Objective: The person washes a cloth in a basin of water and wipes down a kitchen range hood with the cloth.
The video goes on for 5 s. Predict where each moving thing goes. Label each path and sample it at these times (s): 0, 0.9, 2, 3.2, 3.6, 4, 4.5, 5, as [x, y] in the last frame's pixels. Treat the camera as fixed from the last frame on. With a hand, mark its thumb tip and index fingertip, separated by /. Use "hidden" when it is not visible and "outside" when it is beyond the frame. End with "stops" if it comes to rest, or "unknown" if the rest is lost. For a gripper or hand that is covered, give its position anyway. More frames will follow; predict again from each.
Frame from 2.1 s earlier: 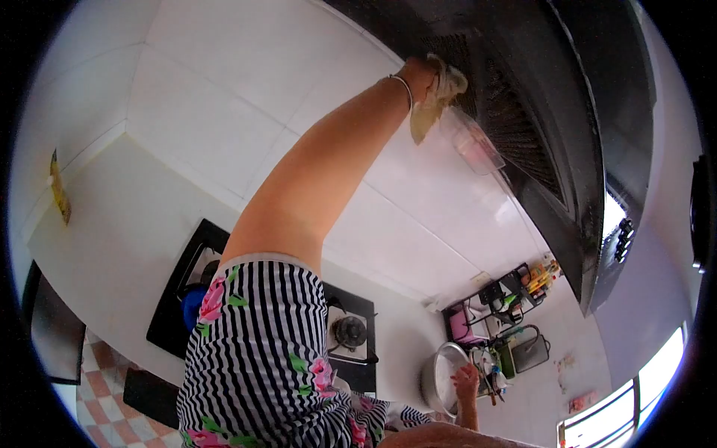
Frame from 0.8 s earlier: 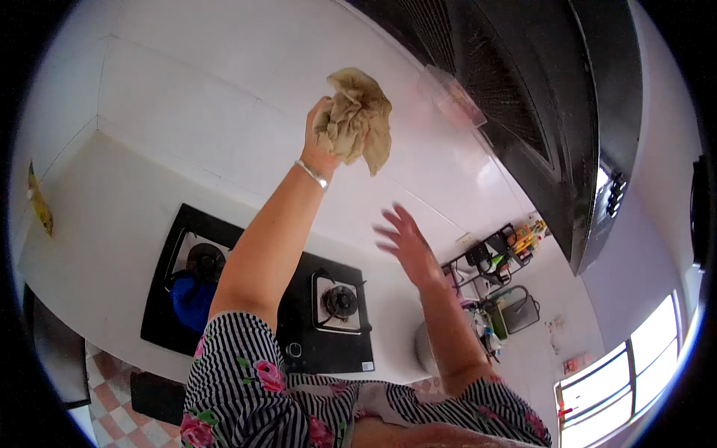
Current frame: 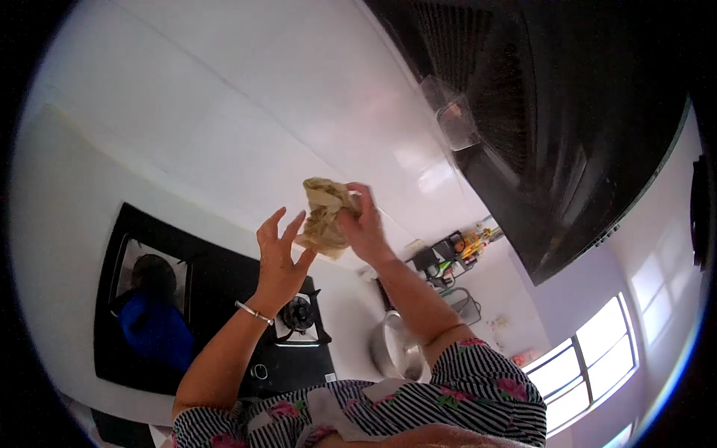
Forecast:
yellowish cleaning cloth: [326, 215] [394, 93] [429, 81] [435, 67] [441, 60] [417, 75] [397, 27] [398, 45]
left hand: [313, 248]/[308, 214] [389, 81]/[392, 64] [433, 55]/[436, 48] [435, 35]/[442, 38] [450, 39]/[448, 41] [440, 55]/[443, 43] [404, 16]/outside [425, 33]/[420, 21]
right hand: [345, 211]/[343, 195] [446, 226]/[458, 207] [447, 133]/[488, 130] [449, 140]/[487, 131] [446, 142]/[482, 129] [456, 174]/[491, 164] [448, 266]/[472, 257] [443, 322]/[464, 313]

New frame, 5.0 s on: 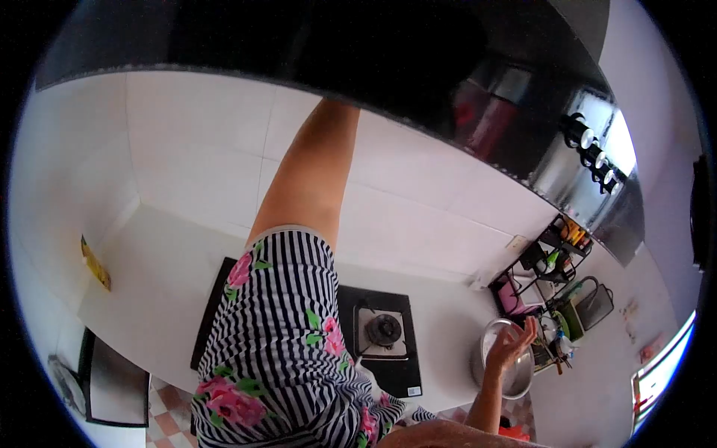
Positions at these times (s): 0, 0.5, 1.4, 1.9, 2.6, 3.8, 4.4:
yellowish cleaning cloth: [367, 69] [376, 83] [370, 81] [367, 79] [350, 214] [504, 140] [494, 132]
left hand: [372, 48]/[366, 39] [366, 62]/[360, 56] [366, 49]/[365, 44] [350, 58]/[351, 55] [338, 206]/[338, 185] [274, 401]/[255, 389] [277, 419]/[258, 409]
right hand: [506, 328]/[529, 317] [521, 342]/[541, 331] [512, 346]/[532, 334] [519, 347]/[538, 336] [392, 190]/[339, 201] [520, 135]/[524, 130] [481, 138]/[496, 127]

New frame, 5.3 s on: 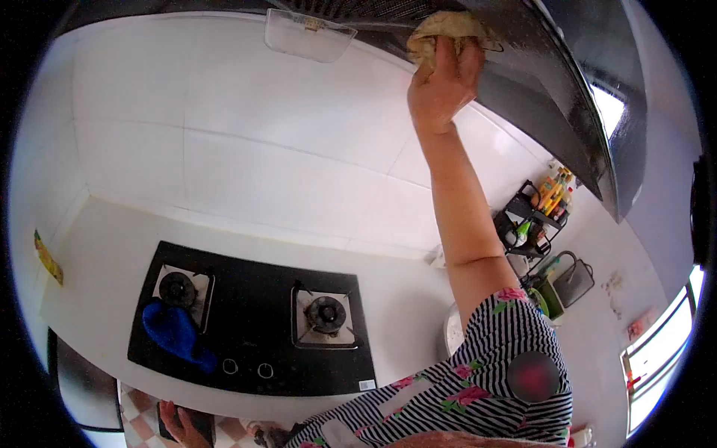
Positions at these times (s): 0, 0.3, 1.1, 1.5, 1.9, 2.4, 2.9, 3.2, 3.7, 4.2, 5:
yellowish cleaning cloth: [448, 31] [448, 26] [324, 5] [369, 13] [321, 2] [284, 8] [215, 8] [414, 34] [431, 36] [382, 35] [347, 37]
left hand: [178, 408]/[164, 398] [180, 411]/[166, 401] [183, 400]/[172, 392] [181, 406]/[171, 397] [173, 401]/[166, 394] [179, 395]/[169, 388] [185, 391]/[173, 380] [187, 396]/[182, 390] stops
right hand: [429, 51]/[428, 40] [422, 53]/[429, 29] [351, 27]/[331, 7] [383, 33]/[357, 11] [352, 15]/outside [325, 21]/[283, 2] outside [435, 58]/[413, 38] [444, 59]/[432, 34] [403, 59]/[392, 32] [366, 63]/[350, 36]

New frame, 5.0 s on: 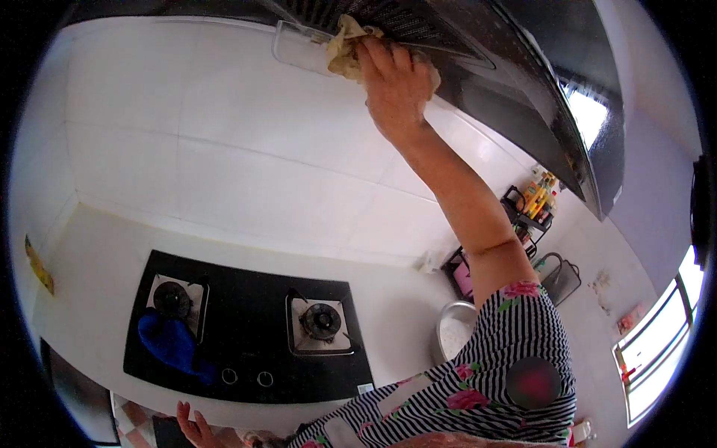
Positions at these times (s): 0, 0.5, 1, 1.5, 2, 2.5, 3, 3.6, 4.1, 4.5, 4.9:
yellowish cleaning cloth: [356, 49] [366, 39] [374, 125] [300, 278] [299, 270] [295, 22] [297, 13] [287, 37] [289, 70] [243, 109] [258, 81]
left hand: [195, 412]/[181, 401] [193, 415]/[179, 404] [223, 392]/[204, 376] [321, 313]/[283, 281] [311, 324]/[279, 293] [287, 328]/[254, 297] [278, 339]/[243, 307] [264, 341]/[230, 311] [259, 336]/[228, 306] [224, 228]/[195, 178] [240, 88]/[234, 66]
right hand: [372, 75]/[359, 48] [392, 73]/[380, 37] [394, 118]/[387, 101] [311, 269]/[300, 234] [313, 269]/[304, 251] [317, 35]/[299, 10] [323, 23]/outside [309, 37]/[300, 7] [299, 45]/[307, 28] [256, 80]/[255, 67] [337, 175]/[348, 128]

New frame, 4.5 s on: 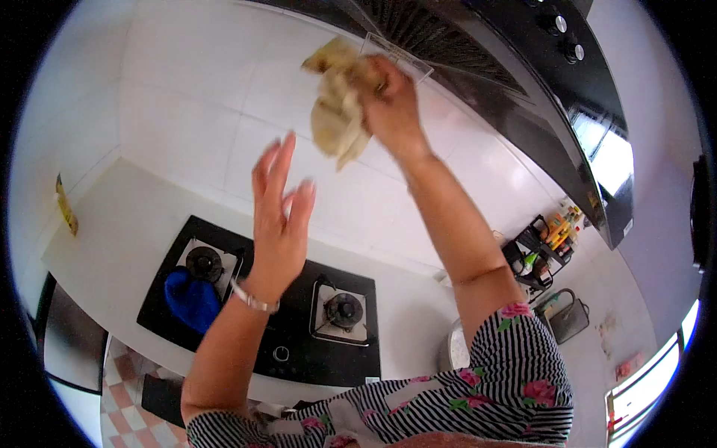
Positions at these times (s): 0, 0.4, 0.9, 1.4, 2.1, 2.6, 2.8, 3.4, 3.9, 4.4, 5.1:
yellowish cleaning cloth: [341, 101] [356, 81] [402, 46] [418, 51] [490, 101] [405, 45] [479, 60] [422, 46] [426, 49] [379, 63] [411, 212]
left hand: [316, 192]/[297, 146] [340, 83]/[337, 64] [385, 26]/[384, 24] [434, 13]/[411, 3] [485, 96]/[497, 94] [385, 18]/outside [476, 70]/[481, 46] [467, 87]/[475, 88] [463, 86]/[480, 85] [417, 104]/[433, 106] [403, 197]/[404, 188]
right hand: [357, 80]/[354, 69] [410, 170]/[421, 135] [459, 304]/[464, 287] [470, 322]/[475, 306] [474, 332]/[482, 315] [481, 332]/[489, 319] [476, 330]/[483, 316] [473, 331]/[478, 319] [474, 332]/[478, 321] [472, 336]/[475, 326] [462, 254]/[441, 234]

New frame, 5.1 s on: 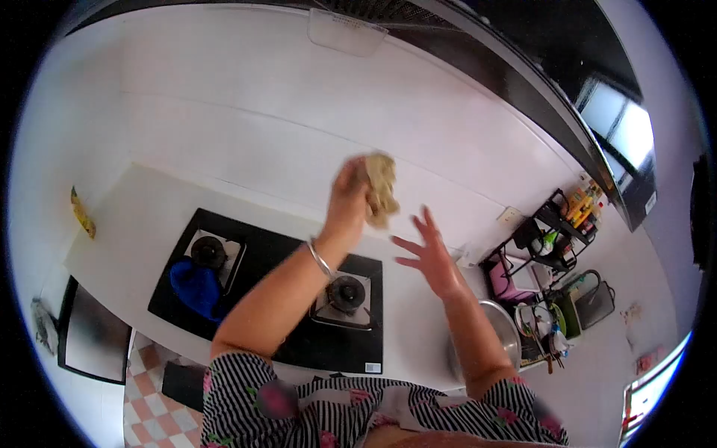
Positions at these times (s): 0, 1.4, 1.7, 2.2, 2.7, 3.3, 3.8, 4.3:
yellowish cleaning cloth: [379, 188] [456, 52] [422, 50] [449, 56] [425, 47] [409, 50] [436, 55] [431, 49]
left hand: [367, 172]/[371, 163] [263, 370]/[244, 360] [254, 377]/[233, 375] [241, 379]/[221, 386] [252, 361]/[227, 371] [259, 351]/[227, 366] stops
right hand: [442, 234]/[424, 211] [453, 55]/[471, 45] [431, 54]/[447, 42] [451, 54]/[468, 46] [426, 44]/[441, 37] [415, 46]/[431, 39] [427, 47]/[445, 43] [432, 46]/[445, 40]

